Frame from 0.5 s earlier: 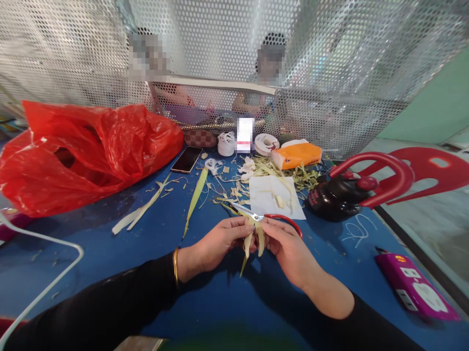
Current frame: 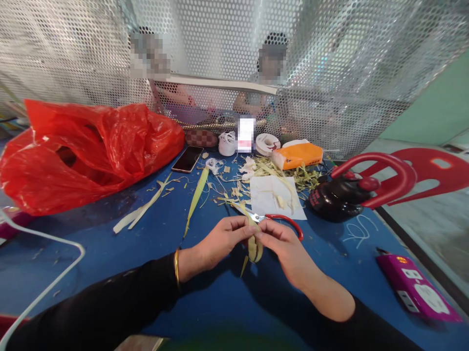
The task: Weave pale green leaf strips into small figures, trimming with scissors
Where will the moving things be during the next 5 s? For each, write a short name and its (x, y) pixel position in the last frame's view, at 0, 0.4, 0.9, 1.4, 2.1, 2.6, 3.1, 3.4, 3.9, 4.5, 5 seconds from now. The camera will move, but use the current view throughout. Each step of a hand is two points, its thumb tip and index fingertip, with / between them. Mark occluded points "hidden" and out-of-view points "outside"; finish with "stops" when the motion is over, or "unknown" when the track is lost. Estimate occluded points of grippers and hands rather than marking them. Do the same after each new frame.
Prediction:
left hand: (260, 227)/(255, 240) (261, 231)/(260, 245) (264, 239)/(258, 250) (260, 224)/(253, 228) (261, 230)/(256, 234) (258, 227)/(253, 233) (259, 234)/(256, 237) (258, 226)/(256, 228) (260, 228)/(258, 232) (261, 232)/(255, 237) (261, 229)/(253, 234)
right hand: (255, 232)/(260, 242) (260, 226)/(263, 242) (262, 230)/(266, 241) (254, 236)/(259, 247) (256, 229)/(259, 242) (261, 226)/(261, 237) (263, 225)/(265, 234) (258, 227)/(264, 237) (259, 226)/(256, 219) (261, 226)/(260, 220) (272, 217)/(272, 215)

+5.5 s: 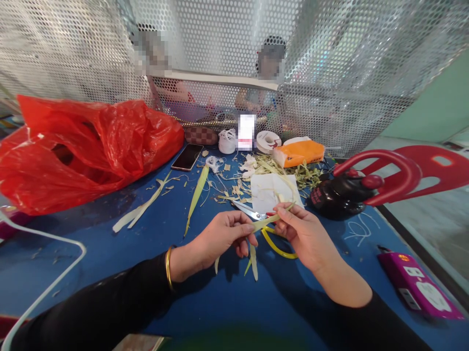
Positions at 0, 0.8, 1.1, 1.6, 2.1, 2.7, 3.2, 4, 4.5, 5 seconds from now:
left hand: (259, 225)/(252, 231) (255, 223)/(251, 231) (257, 219)/(254, 228) (256, 224)/(254, 230) (256, 225)/(252, 231) (261, 223)/(257, 232) (256, 221)/(252, 229) (255, 223)/(252, 231) (255, 215)/(248, 229) (248, 213)/(243, 225)
right hand: (278, 209)/(277, 210) (320, 187)/(323, 203) (267, 217)/(264, 228) (256, 228)/(261, 234) (260, 224)/(262, 235) (264, 224)/(264, 234) (259, 231)/(263, 243) (261, 227)/(266, 236) (261, 231)/(268, 241) (261, 237)/(268, 245)

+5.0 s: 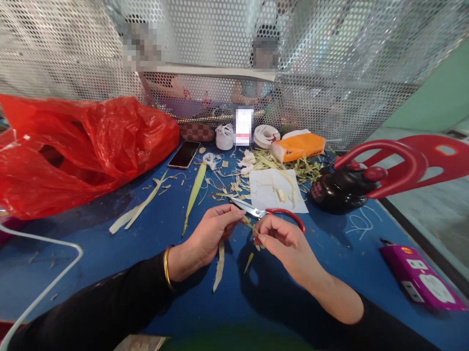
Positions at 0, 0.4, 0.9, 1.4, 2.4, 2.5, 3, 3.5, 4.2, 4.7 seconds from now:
pale green split leaf strip: (248, 223) (248, 223) (247, 224) (254, 229) (251, 159) (251, 158) (244, 191) (273, 178) (230, 166) (229, 167)
left hand: (246, 211)/(241, 222) (241, 207)/(234, 217) (238, 204)/(232, 214) (223, 191)/(221, 200) (258, 156)/(254, 162) (261, 157)/(258, 170) (261, 171)/(262, 177) (276, 196)/(272, 205) (241, 155)/(243, 161) (233, 156)/(239, 154)
right hand: (260, 235)/(267, 243) (262, 239)/(270, 244) (261, 243)/(268, 251) (293, 255)/(299, 258) (254, 158)/(259, 152) (256, 158)/(259, 153) (249, 163)/(245, 175) (290, 136)/(282, 139) (244, 173)/(251, 186) (237, 180)/(241, 195)

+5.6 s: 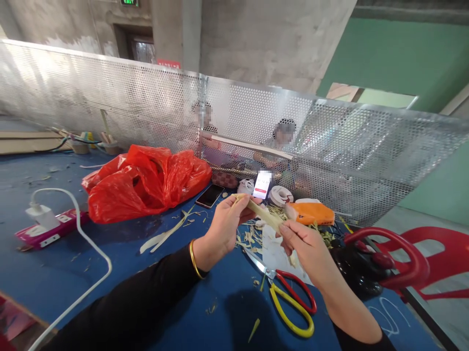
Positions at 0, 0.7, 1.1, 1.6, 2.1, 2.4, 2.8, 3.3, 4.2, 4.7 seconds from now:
pale green split leaf strip: (265, 215) (260, 217) (243, 255) (247, 273) (255, 278) (246, 272) (243, 263) (236, 242) (244, 259) (245, 259)
scissors with red and yellow handles: (281, 288) (281, 288) (281, 288) (281, 288) (281, 288) (279, 282) (280, 284) (297, 296) (289, 304) (289, 302)
left hand: (251, 196)/(253, 199) (236, 194)/(235, 197) (197, 200)/(200, 194) (253, 262)/(250, 280) (251, 277)/(248, 289) (248, 271)/(245, 281) (245, 261)/(242, 271) (237, 240)/(236, 247) (247, 257)/(244, 267) (248, 257)/(243, 267)
right hand: (280, 224)/(279, 240) (281, 228)/(286, 246) (254, 253)/(265, 270) (253, 265)/(257, 283) (273, 267)/(273, 276) (293, 302)/(280, 274) (296, 303)/(283, 267) (308, 301)/(278, 288) (284, 298)/(268, 303) (282, 298)/(266, 299)

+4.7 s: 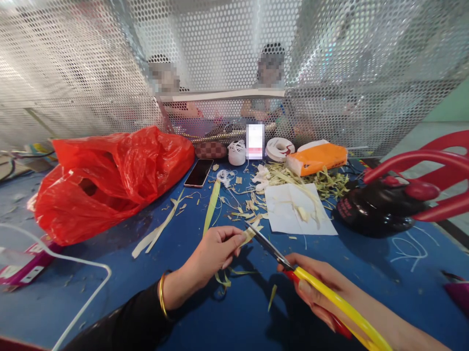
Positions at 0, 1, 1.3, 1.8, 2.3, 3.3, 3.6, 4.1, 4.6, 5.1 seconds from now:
pale green split leaf strip: (245, 236) (243, 235) (247, 243) (254, 248) (250, 244) (250, 244) (268, 252) (270, 231) (261, 251) (276, 241)
scissors with red and yellow handles: (303, 278) (298, 244) (288, 244) (271, 239) stops
left hand: (248, 234)/(246, 244) (246, 232)/(246, 240) (252, 240)/(249, 247) (255, 236)/(255, 240) unknown
right hand: (294, 277)/(278, 271) (300, 248)/(300, 228) (291, 247)/(288, 235) (262, 240)/(264, 249) (264, 237)/(265, 246) (265, 241)/(265, 250) (269, 253)/(271, 264) (290, 227)/(291, 230) (271, 257)/(265, 224) (279, 249)/(277, 255)

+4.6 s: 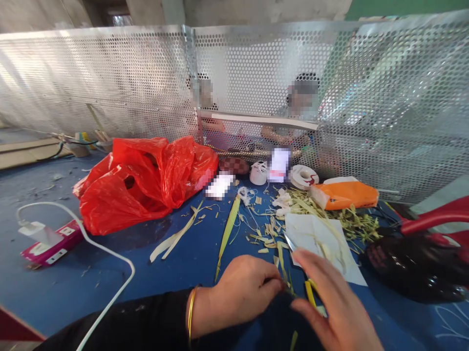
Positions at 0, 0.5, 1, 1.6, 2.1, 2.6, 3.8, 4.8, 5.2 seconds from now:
pale green split leaf strip: (287, 284) (305, 276) (307, 276) (317, 274) (319, 274) (332, 272) (362, 273) (355, 289) (345, 278)
bunch of whitish leaf strips: (177, 236) (177, 236) (177, 236) (178, 237) (178, 236) (259, 263) (318, 290) (311, 273) (303, 255)
left hand: (276, 283)/(280, 295) (239, 226)/(235, 233) (198, 216)/(192, 220) (195, 216)/(193, 221) (194, 214)/(192, 221) (266, 238)/(261, 243) (326, 283)/(341, 311) (321, 275)/(329, 293) (309, 268)/(315, 279)
right hand: (299, 294)/(297, 255) (311, 287)/(305, 293) (312, 268)/(308, 279) (315, 265)/(311, 277) (313, 265)/(309, 278) (328, 261)/(320, 263) (336, 249)/(337, 261) (323, 258)/(328, 269) (332, 253)/(326, 255)

